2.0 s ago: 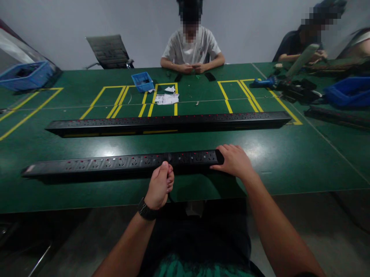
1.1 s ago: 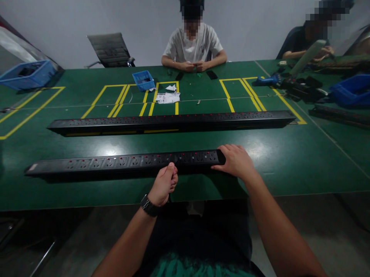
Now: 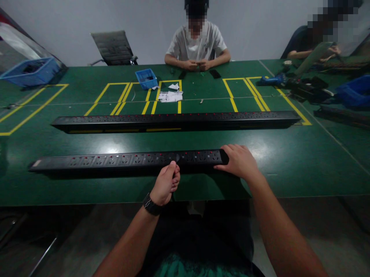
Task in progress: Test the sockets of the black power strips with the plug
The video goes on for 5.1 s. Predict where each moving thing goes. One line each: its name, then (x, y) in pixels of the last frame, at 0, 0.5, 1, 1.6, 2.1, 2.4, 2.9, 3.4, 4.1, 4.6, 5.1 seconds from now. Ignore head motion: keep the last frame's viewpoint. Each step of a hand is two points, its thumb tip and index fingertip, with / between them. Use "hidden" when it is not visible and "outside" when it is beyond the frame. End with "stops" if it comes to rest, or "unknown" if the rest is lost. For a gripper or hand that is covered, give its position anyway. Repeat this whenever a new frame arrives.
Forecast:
shorter black power strip: (148, 162) (148, 161) (150, 161) (150, 161) (152, 161) (161, 165) (170, 164) (174, 162) (174, 164) (168, 164) (173, 164)
black test plug: (175, 158) (159, 159) (161, 158) (160, 158) (162, 158) (170, 163) (166, 162) (177, 164) (178, 162) (178, 162) (173, 161)
left hand: (176, 159)/(177, 171) (161, 161)/(161, 172) (163, 160)/(163, 171) (163, 160)/(164, 172) (163, 161)/(165, 172) (172, 163)/(174, 175) (168, 165)/(171, 177) (179, 166)/(181, 176) (180, 164)/(182, 174) (180, 165)/(184, 174) (176, 164)/(180, 174)
right hand: (216, 165)/(221, 152) (216, 165)/(222, 152) (215, 165)/(222, 152) (216, 165)/(221, 152) (215, 164)/(221, 151) (231, 167)/(236, 153) (242, 170)/(246, 155) (246, 170)/(250, 155) stops

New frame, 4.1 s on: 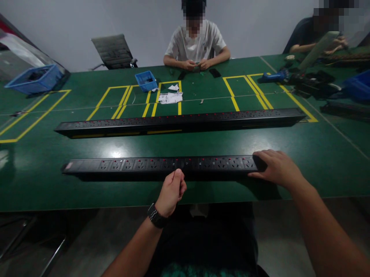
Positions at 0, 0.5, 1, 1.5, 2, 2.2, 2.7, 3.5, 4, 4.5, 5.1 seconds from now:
shorter black power strip: (176, 167) (170, 167) (175, 167) (180, 167) (212, 161) (213, 162) (210, 160) (205, 162) (204, 161) (203, 161) (207, 164)
black test plug: (179, 165) (179, 165) (174, 165) (158, 171) (171, 171) (179, 172) (217, 176) (217, 158) (215, 158) (216, 159) (215, 162)
left hand: (181, 168)/(183, 178) (181, 168)/(185, 178) (176, 168)/(181, 178) (159, 176)/(166, 182) (172, 176)/(179, 184) (181, 177)/(187, 185) (220, 188)/(227, 193) (136, 151)/(135, 154) (134, 153)/(137, 152) (133, 154)/(136, 154) (133, 158)/(135, 156)
right hand: (249, 172)/(253, 155) (249, 172)/(252, 156) (250, 172)/(253, 156) (197, 175)/(193, 156) (248, 167)/(244, 152) (248, 167)/(244, 151) (215, 188)/(210, 187) (219, 154)/(216, 169) (216, 154)/(213, 168) (217, 157)/(214, 171) (218, 160)/(215, 173)

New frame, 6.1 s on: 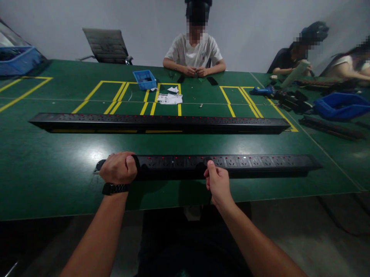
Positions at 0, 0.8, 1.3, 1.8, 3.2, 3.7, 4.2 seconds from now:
black test plug: (208, 162) (206, 161) (208, 162) (212, 160) (197, 161) (196, 161) (194, 162)
right hand: (209, 159)/(205, 175) (208, 159)/(204, 173) (209, 160)/(204, 174) (214, 161)/(206, 178) (196, 159)/(191, 173) stops

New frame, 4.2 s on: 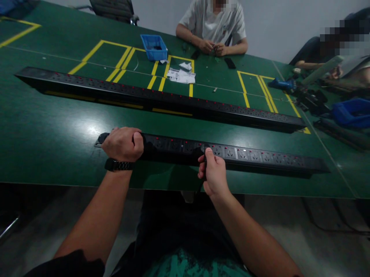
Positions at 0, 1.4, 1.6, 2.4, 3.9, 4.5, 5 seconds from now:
shorter black power strip: (208, 152) (213, 153) (211, 153) (208, 152) (216, 155) (220, 156) (230, 162)
black test plug: (207, 149) (212, 141) (201, 142) (191, 148) (189, 147) (195, 152) (205, 157)
left hand: (139, 134)/(141, 132) (139, 134)/(140, 133) (139, 135)/(140, 133) (140, 134)/(141, 133) (139, 134)/(141, 133) (146, 139)/(146, 140) (154, 149)/(155, 141)
right hand: (208, 146)/(201, 159) (216, 141)/(203, 157) (205, 142)/(194, 158) (191, 146)/(184, 160) (191, 145)/(184, 159) (197, 149)/(192, 163) (208, 156)/(202, 170)

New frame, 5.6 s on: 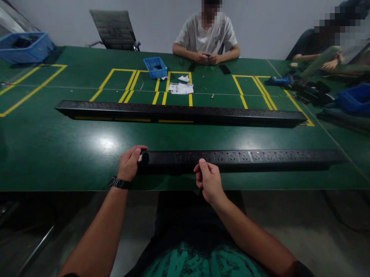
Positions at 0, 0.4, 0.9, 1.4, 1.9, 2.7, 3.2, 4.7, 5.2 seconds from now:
shorter black power strip: (230, 158) (233, 156) stops
black test plug: (201, 159) (208, 155) (208, 153) (207, 153) (207, 153) (207, 153) (196, 154) (193, 152) (194, 152)
left hand: (141, 148)/(149, 148) (149, 143)/(157, 144) stops
right hand: (201, 158)/(197, 170) (208, 155)/(204, 167) (209, 151)/(204, 163) (208, 151)/(204, 163) (208, 152)/(203, 163) (209, 152)/(204, 164) (195, 151)/(190, 163) stops

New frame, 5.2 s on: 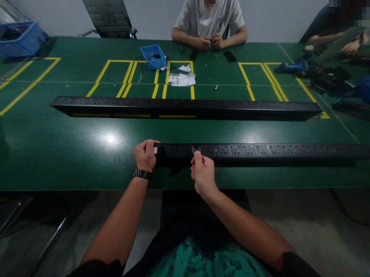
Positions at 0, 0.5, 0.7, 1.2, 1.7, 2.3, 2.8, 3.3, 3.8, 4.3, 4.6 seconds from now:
shorter black power strip: (242, 153) (241, 153) (240, 154) (244, 154) (249, 154) (257, 156) (262, 156) (262, 156) (258, 156) stops
longer black power strip: (186, 108) (186, 108) (186, 108) (186, 108) (186, 108) (186, 108) (186, 108) (186, 108) (186, 108) (183, 108) (178, 112)
black test plug: (197, 151) (197, 151) (194, 152) (193, 152) (198, 168) (270, 202) (274, 194) (277, 187) (288, 192) (269, 179) (266, 178)
left hand: (151, 140)/(160, 143) (152, 140)/(161, 143) (151, 141)/(161, 143) (151, 141)/(161, 143) (152, 141)/(161, 143) (152, 141)/(159, 143) (153, 143)/(157, 141) (153, 143)/(157, 142) (178, 125)/(172, 105) (186, 117)/(184, 104) (185, 119)/(183, 107)
right hand: (197, 150)/(193, 162) (193, 152)/(197, 162) (186, 153)/(198, 143) (193, 148)/(196, 146) (191, 168)/(193, 162) (275, 199)/(272, 194) unknown

